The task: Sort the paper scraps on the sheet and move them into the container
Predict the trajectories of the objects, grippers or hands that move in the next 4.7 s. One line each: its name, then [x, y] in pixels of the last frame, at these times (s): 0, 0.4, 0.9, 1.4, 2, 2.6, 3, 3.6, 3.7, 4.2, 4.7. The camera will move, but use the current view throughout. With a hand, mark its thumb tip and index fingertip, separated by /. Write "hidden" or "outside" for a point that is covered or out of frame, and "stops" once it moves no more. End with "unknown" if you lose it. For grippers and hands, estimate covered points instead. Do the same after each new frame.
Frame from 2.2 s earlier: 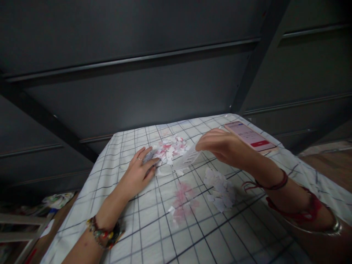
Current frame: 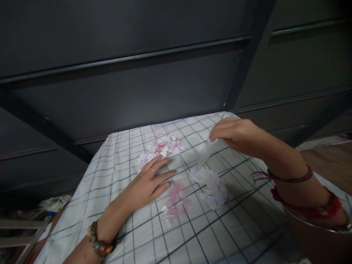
white printed paper sheet: [207, 153] [204, 154] [204, 154] [195, 156] [191, 156] [192, 159] [190, 161] [179, 154] [178, 155] [184, 155] [189, 155]
left hand: [166, 183]/[174, 173] [171, 186]/[179, 176] [172, 184]/[179, 175] [167, 181]/[174, 172] [155, 172]/[156, 174] [155, 173]/[155, 175] [149, 170]/[152, 171] [144, 168]/[152, 165] [144, 169]/[153, 166] [143, 169]/[156, 166] [145, 170]/[157, 167]
right hand: [222, 134]/[215, 146] [222, 139]/[212, 149] [223, 140]/[214, 150] [217, 140]/[208, 151] [214, 143]/[206, 153] [213, 144]/[204, 154] [211, 144]/[201, 154] [203, 144]/[191, 154] [204, 143]/[192, 153] [207, 141]/[196, 152] [212, 140]/[203, 150]

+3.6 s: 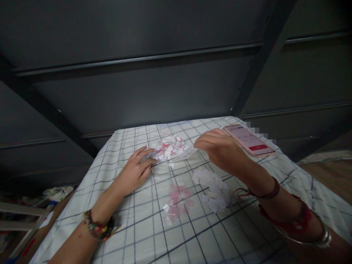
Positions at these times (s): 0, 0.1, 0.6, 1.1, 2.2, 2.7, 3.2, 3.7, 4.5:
white printed paper sheet: [185, 154] [184, 155] [190, 155] [195, 156] [199, 153] [209, 153] [178, 160] [179, 167] [185, 167]
left hand: [149, 165]/[157, 163] [149, 166]/[158, 164] [148, 166]/[160, 164] [150, 167]/[161, 165] [150, 168]/[163, 167] [150, 168]/[163, 167] [147, 163]/[155, 160] [146, 163]/[155, 160] [141, 160]/[138, 151]
right hand: [210, 146]/[197, 154] [211, 145]/[198, 154] [214, 143]/[202, 153] [219, 142]/[209, 152] [221, 140]/[212, 150] [223, 139]/[212, 148] [192, 154]/[183, 154] [193, 155]/[185, 161] [202, 155]/[184, 161]

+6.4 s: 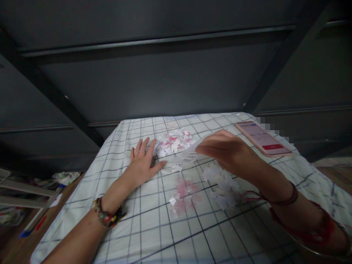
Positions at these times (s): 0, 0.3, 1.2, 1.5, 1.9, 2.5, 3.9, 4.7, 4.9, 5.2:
white printed paper sheet: [186, 155] [197, 157] [208, 149] [209, 146] [212, 146] [213, 144] [189, 150] [194, 146] [195, 146] [202, 151]
left hand: [164, 161]/[155, 141] [167, 166]/[158, 143] [161, 158]/[155, 141] [160, 158]/[156, 142] [160, 158]/[156, 143] [158, 157]/[155, 143] [157, 157]/[156, 145] [157, 157]/[156, 145] [158, 157]/[157, 145] [163, 161]/[161, 145]
right hand: [205, 150]/[198, 157] [222, 142]/[209, 153] [227, 137]/[216, 148] [231, 134]/[220, 146] [236, 134]/[223, 145] [234, 131]/[220, 139] [206, 144]/[193, 144] [221, 139]/[202, 143] [215, 142]/[200, 145] [226, 139]/[211, 147]

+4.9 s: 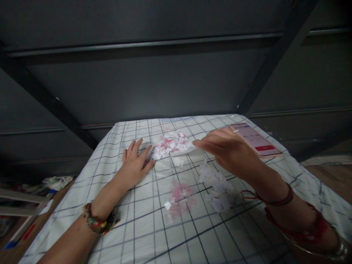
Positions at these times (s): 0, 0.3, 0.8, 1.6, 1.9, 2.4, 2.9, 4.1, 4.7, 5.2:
white printed paper sheet: [188, 150] [196, 153] [205, 147] [218, 147] [212, 150] [214, 148] [211, 146] [204, 155] [202, 155] [180, 158]
right hand: [207, 145]/[193, 148] [218, 142]/[204, 150] [228, 138]/[212, 145] [241, 136]/[224, 144] [238, 139]/[223, 148] [236, 138]/[220, 148] [237, 136]/[221, 144] [230, 143]/[214, 151] [228, 145]/[213, 155] [197, 158]/[193, 165]

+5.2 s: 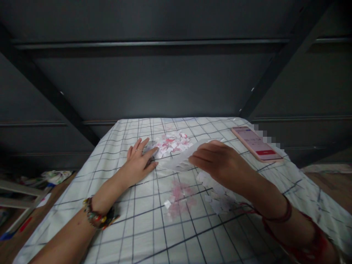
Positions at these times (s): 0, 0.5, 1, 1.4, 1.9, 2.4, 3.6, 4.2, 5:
white printed paper sheet: [183, 158] [187, 161] [187, 147] [204, 142] [210, 145] [220, 136] [217, 140] [222, 142] [226, 144]
left hand: [155, 162]/[157, 150] [154, 161]/[157, 149] [154, 161]/[157, 149] [153, 159]/[155, 148] [162, 167]/[168, 153] [164, 171]/[172, 160] [164, 168]/[172, 159] [168, 170]/[175, 159] [187, 161]/[199, 158]
right hand: [200, 159]/[195, 165] [201, 156]/[195, 165] [212, 145]/[194, 148] [229, 139]/[208, 138] [236, 138]/[216, 140] [246, 131]/[227, 133] [243, 136]/[223, 137] [249, 138]/[230, 140] [251, 138]/[232, 142]

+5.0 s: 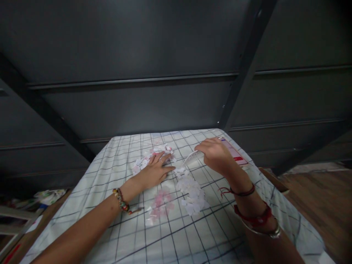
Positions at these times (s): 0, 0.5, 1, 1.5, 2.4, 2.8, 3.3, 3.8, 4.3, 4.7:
white printed paper sheet: [192, 157] [187, 158] [187, 158] [188, 154] [186, 157] [186, 157] [182, 159] [180, 161] [183, 154] [189, 156]
left hand: [166, 172]/[176, 169] [162, 172]/[169, 166] [157, 170]/[162, 163] [158, 173]/[162, 165] [159, 176]/[165, 169] [158, 175]/[163, 167] [157, 175]/[160, 166] [155, 176]/[158, 166] stops
right hand: [208, 152]/[196, 155] [204, 152]/[194, 156] [203, 151]/[191, 155] [203, 150]/[191, 151] [203, 153]/[192, 156] [202, 154]/[192, 157] [197, 155]/[186, 159] [196, 158]/[187, 162] [201, 152]/[190, 153] [203, 151]/[191, 152]

